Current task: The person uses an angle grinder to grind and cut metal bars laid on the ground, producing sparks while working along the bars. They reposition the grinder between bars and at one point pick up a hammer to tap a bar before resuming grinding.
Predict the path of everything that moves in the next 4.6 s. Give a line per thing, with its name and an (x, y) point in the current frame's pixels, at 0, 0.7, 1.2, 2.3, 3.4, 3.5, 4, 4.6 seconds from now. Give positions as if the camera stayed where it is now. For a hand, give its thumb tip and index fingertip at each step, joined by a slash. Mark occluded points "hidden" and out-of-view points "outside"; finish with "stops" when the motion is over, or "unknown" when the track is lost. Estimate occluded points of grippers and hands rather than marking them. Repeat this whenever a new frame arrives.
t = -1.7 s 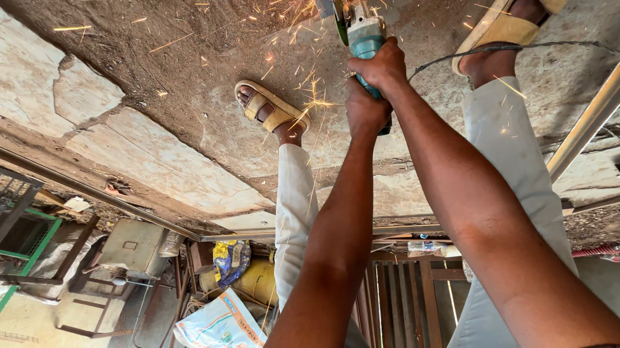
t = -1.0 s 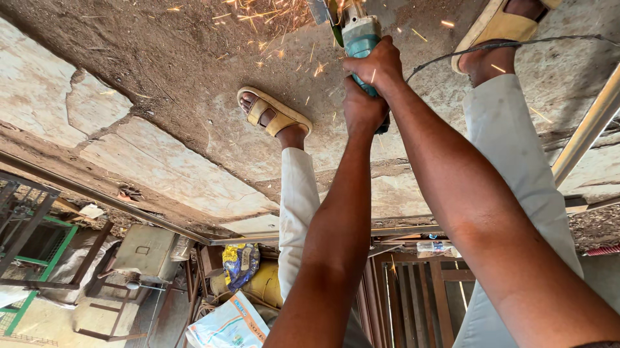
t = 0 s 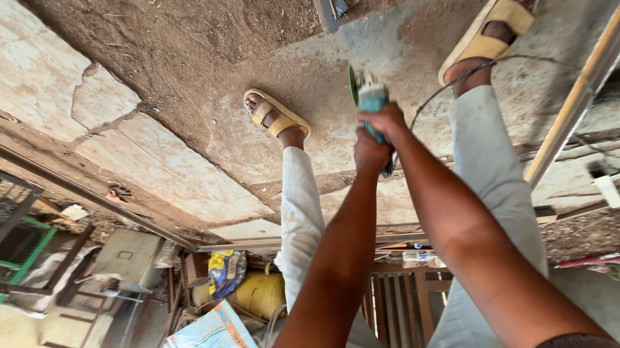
teal corded angle grinder with green disc: (373, 106) (501, 186) hidden hidden hidden hidden hidden hidden
left hand: (405, 133)/(367, 121) (552, 261)/(474, 179) outside unknown
right hand: (342, 112)/(370, 106) (473, 194)/(452, 173) unknown

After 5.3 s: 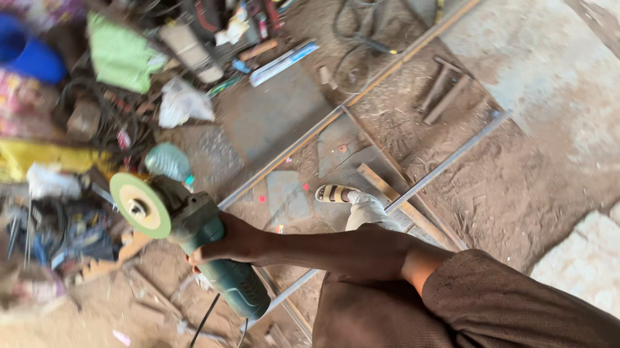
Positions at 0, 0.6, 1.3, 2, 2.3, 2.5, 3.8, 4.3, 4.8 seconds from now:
teal corded angle grinder with green disc: (197, 235) outside outside outside outside outside (231, 332) (229, 335) (233, 331)
left hand: (251, 304)/(242, 293) outside outside outside outside outside (230, 319)/(242, 328) (227, 322)/(238, 331) (233, 318)/(244, 327)
right hand: (198, 261)/(188, 243) outside outside outside outside outside outside/(229, 339) outside/(227, 340) outside/(231, 334)

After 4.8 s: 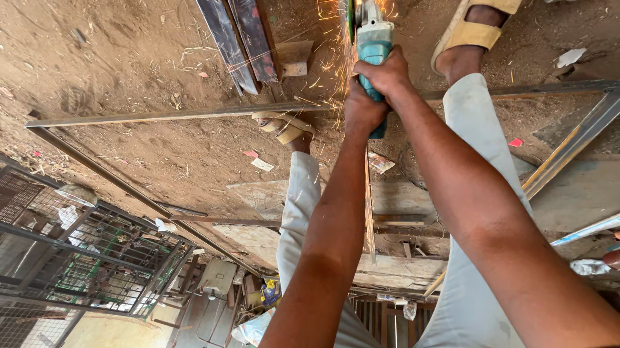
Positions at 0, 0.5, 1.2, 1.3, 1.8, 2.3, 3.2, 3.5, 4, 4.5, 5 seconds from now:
right hand: (336, 50)/(371, 29) (337, 44)/(373, 22) (336, 39)/(374, 17) (337, 41)/(376, 20) (335, 41)/(372, 21) (334, 33)/(372, 9) (335, 45)/(374, 25) (338, 50)/(373, 28) (337, 48)/(374, 26) (336, 47)/(374, 24) (335, 37)/(376, 14)

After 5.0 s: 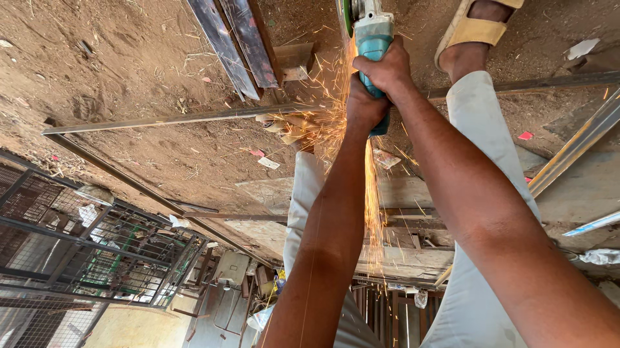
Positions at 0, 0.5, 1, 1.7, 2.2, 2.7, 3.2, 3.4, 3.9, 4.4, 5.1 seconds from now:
teal corded angle grinder with green disc: (373, 46) (373, 36) (373, 38) (375, 50) (373, 34) (373, 35) (373, 39) (372, 34) (371, 33) (371, 39) (371, 48)
right hand: (336, 43)/(378, 16) (335, 31)/(376, 0) (334, 28)/(375, 5) (341, 50)/(379, 31) (335, 28)/(378, 2) (335, 28)/(378, 3) (336, 32)/(380, 9) (335, 31)/(379, 7) (332, 25)/(378, 0) (334, 34)/(376, 12) (335, 43)/(375, 24)

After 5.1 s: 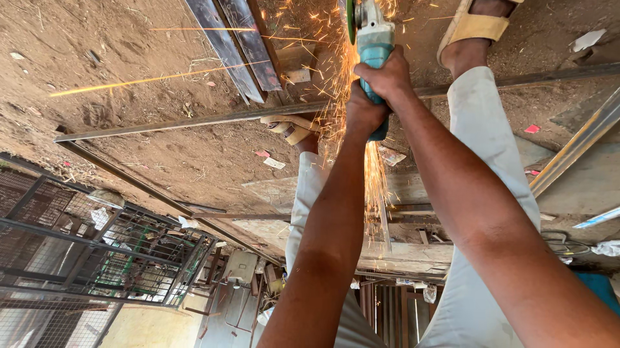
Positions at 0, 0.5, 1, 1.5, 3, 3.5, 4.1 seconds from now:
teal corded angle grinder with green disc: (374, 53) (373, 37) stops
left hand: (407, 95)/(367, 72) (412, 83)/(365, 60) stops
right hand: (339, 51)/(377, 30) (337, 36)/(375, 11) (337, 38)/(376, 15) (338, 35)/(375, 9) (335, 31)/(375, 6) (336, 33)/(376, 5) (339, 41)/(380, 17)

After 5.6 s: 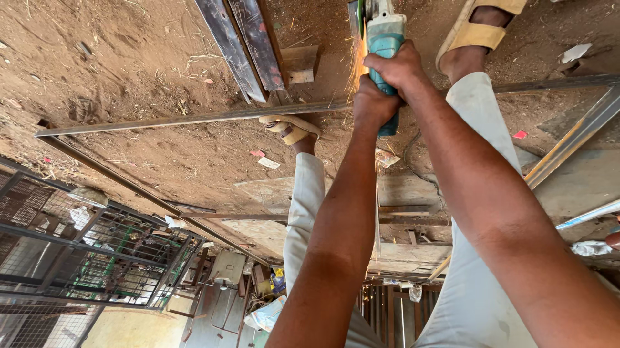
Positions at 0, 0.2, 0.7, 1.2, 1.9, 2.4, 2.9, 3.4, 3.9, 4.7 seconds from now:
teal corded angle grinder with green disc: (385, 46) (385, 40) (385, 39) (384, 37) (384, 36) (387, 40) (388, 59) (384, 43) (383, 38) (380, 45)
left hand: (418, 91)/(372, 73) (417, 85)/(371, 69) (417, 84)/(372, 67) (417, 84)/(371, 67) (418, 85)/(372, 66) (423, 81)/(382, 69) (417, 103)/(374, 86) (418, 89)/(377, 73) (416, 84)/(369, 65) (412, 91)/(371, 74)
right hand: (348, 48)/(383, 32) (348, 42)/(385, 26) (347, 42)/(386, 26) (346, 38)/(381, 28) (347, 35)/(380, 25) (350, 40)/(387, 30) (354, 60)/(376, 53) (348, 46)/(388, 34) (346, 40)/(376, 31) (346, 47)/(381, 37)

